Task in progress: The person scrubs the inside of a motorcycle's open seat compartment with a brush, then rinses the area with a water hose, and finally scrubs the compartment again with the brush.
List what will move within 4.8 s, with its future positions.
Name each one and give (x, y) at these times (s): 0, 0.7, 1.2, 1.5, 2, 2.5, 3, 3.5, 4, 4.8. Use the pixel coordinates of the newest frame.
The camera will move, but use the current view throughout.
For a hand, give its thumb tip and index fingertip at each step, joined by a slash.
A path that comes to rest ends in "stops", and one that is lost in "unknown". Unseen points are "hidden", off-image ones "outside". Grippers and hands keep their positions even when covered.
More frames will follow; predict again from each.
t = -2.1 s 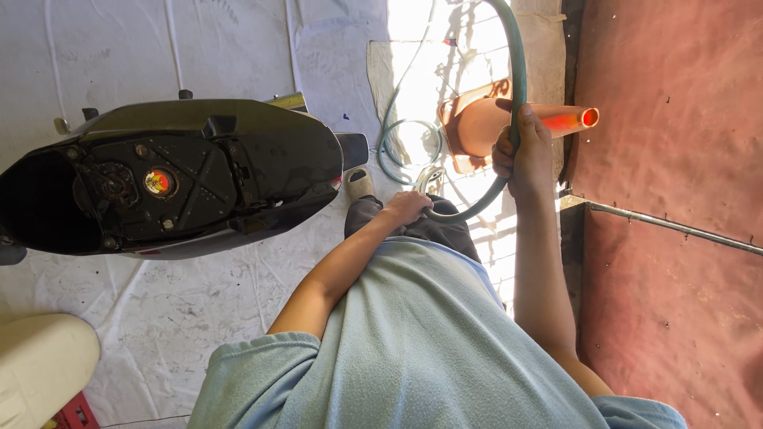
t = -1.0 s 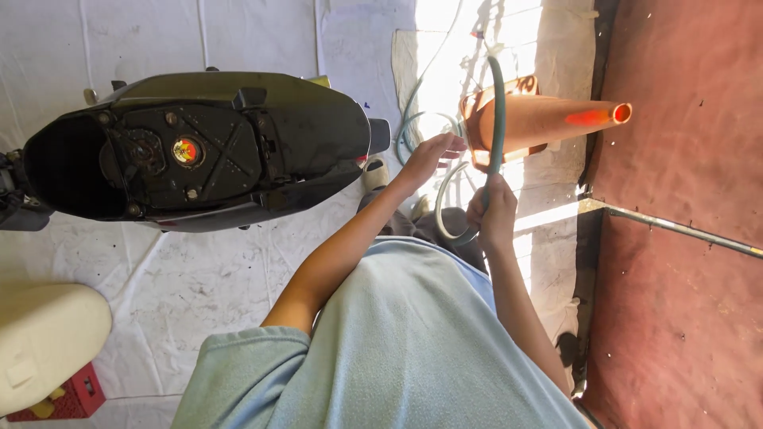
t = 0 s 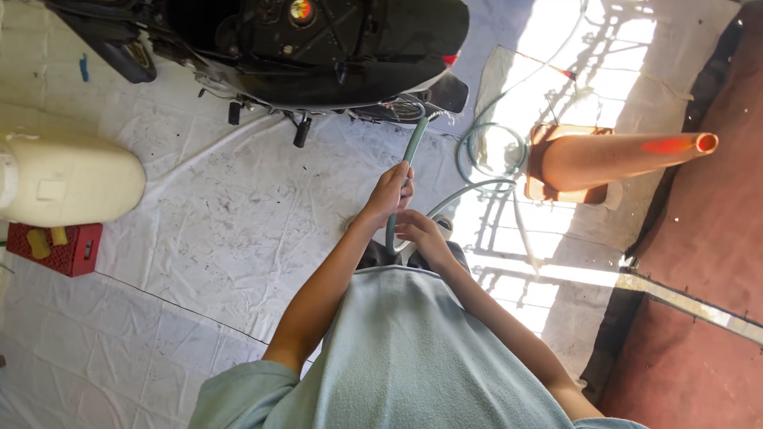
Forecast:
green garden hose: (392, 220) (282, 213) (215, 172) (210, 156) (197, 145) (196, 124) (227, 105) (229, 111) (231, 111) (235, 95)
left hand: (403, 161)/(412, 177) (292, 157)/(303, 172) (222, 111)/(235, 128) (231, 98)/(240, 117) (217, 96)/(225, 115) (210, 64)/(219, 83) (252, 42)/(260, 65) (257, 54)/(262, 77) (241, 85)/(241, 103) (250, 59)/(253, 79)
right hand: (401, 226)/(395, 214) (323, 186)/(320, 181) (297, 164)/(297, 159) (280, 131)/(281, 129) (285, 88)/(285, 88) (265, 29)/(261, 39) (327, 37)/(325, 33) (316, 5)/(310, 7) (352, 14)/(346, 20) (341, 35)/(344, 17)

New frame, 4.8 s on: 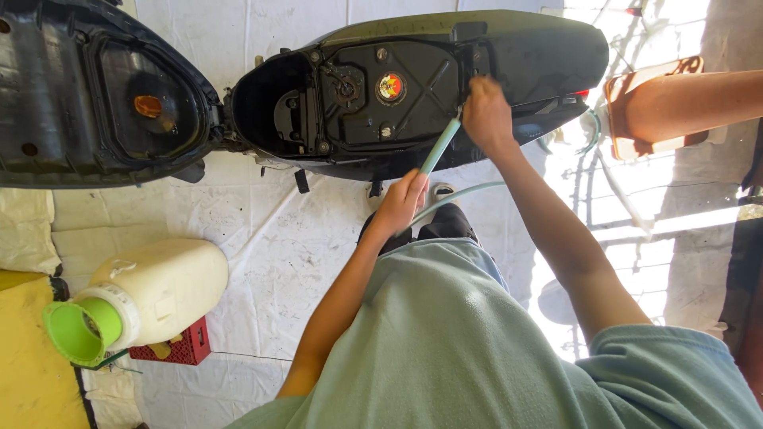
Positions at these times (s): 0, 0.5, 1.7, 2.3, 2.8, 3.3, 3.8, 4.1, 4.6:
green garden hose: (415, 218) (417, 221) (417, 236) (393, 288) (384, 292) (361, 233) (342, 207) (326, 177) (348, 249)
left hand: (422, 177)/(426, 194) (423, 176)/(426, 195) (405, 227)/(410, 242) (375, 233)/(390, 245) (365, 238)/(381, 249) (346, 174)/(361, 187) (334, 140)/(347, 156) (303, 106)/(322, 121) (352, 199)/(358, 217)
right hand: (475, 101)/(474, 81) (463, 103)/(477, 68) (454, 90)/(487, 55) (388, 176)/(396, 142) (364, 165)/(357, 123) (351, 119)/(347, 85) (340, 94)/(334, 64) (333, 78)/(330, 52) (376, 142)/(371, 138)

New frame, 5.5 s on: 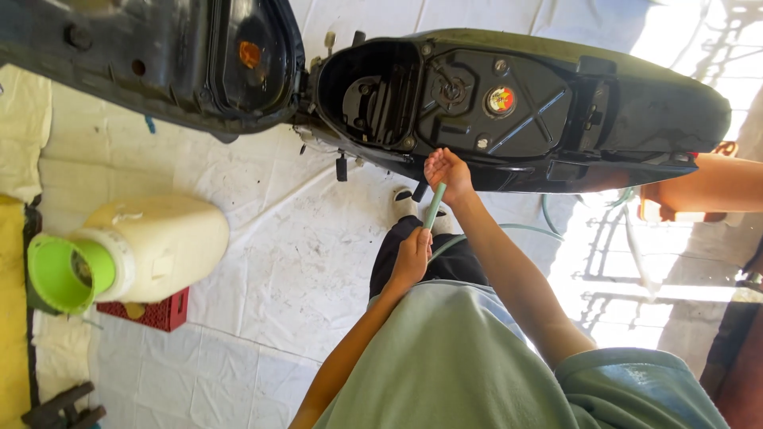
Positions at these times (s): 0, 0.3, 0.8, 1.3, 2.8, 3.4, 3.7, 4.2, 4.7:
green garden hose: (432, 255) (429, 283) (435, 287) (447, 269) (413, 284) (362, 269) (324, 264) (317, 274) (329, 270)
left hand: (425, 229)/(429, 245) (411, 250)/(424, 264) (415, 253)/(429, 266) (432, 237)/(443, 252) (383, 239)/(403, 251) (348, 218)/(361, 236) (309, 219)/(322, 238) (295, 232)/(312, 248) (300, 236)/(320, 244)
right hand: (448, 146)/(441, 149) (435, 132)/(431, 131) (416, 165)/(408, 143) (433, 147)/(427, 160) (385, 155)/(385, 153) (339, 156)/(350, 150) (375, 167)/(375, 166) (317, 158)/(311, 162) (360, 77)/(348, 87)

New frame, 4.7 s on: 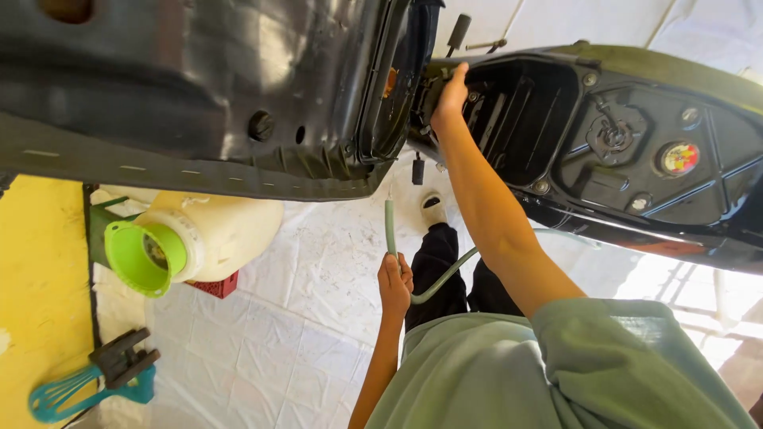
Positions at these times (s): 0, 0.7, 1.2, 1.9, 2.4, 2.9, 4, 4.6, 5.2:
green garden hose: (417, 298) (425, 291) (404, 320) (400, 314) (422, 286) (449, 273) (478, 263) (542, 313) (631, 368)
left hand: (388, 255)/(407, 265) (398, 246)/(419, 262) (368, 284)/(391, 292) (377, 279)/(393, 289) (409, 258)/(417, 283) (446, 284)/(452, 293) (498, 206)/(498, 229) (562, 262)/(557, 237) (723, 266)/(700, 276)
right hand: (467, 67)/(444, 72) (419, 150)/(402, 157) (440, 122)/(435, 114) (447, 79)/(448, 83) (438, 168)/(427, 174) (501, 150)/(499, 143) (540, 162)/(515, 168) (605, 290)/(573, 283) (726, 345)/(687, 334)

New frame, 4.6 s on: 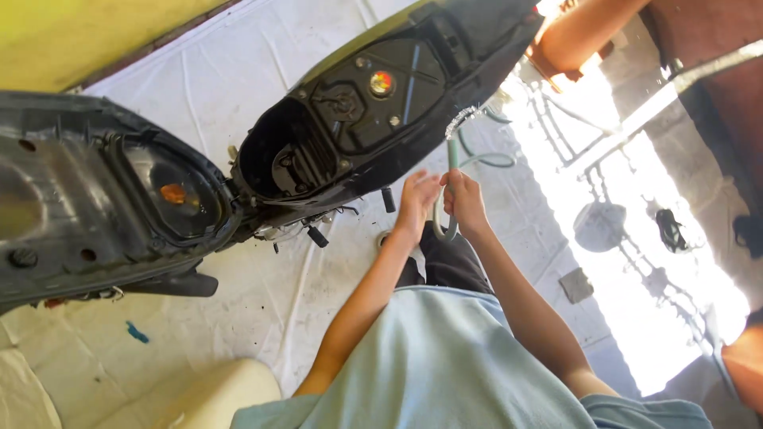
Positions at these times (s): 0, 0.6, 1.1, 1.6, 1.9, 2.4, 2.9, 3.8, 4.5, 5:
green garden hose: (453, 220) (476, 217) (534, 139) (595, 60) (615, 33) (578, 36) (571, 38) (568, 16) (509, 8) (509, 8)
left hand: (429, 181)/(418, 172) (512, 84)/(510, 102) (565, 31)/(573, 30) outside outside outside outside outside outside outside
right hand: (455, 170)/(440, 185) (548, 120)/(528, 138) outside/(648, 5) outside outside outside outside outside outside outside

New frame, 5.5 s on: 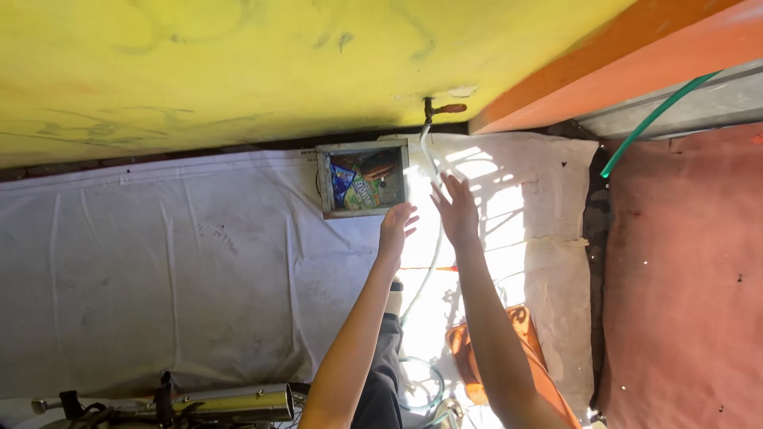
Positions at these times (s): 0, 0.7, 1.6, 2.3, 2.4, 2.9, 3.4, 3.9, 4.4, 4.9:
left hand: (408, 212)/(408, 206) outside outside outside outside outside outside outside outside outside
right hand: (470, 178)/(455, 174) outside outside outside outside outside outside outside outside outside

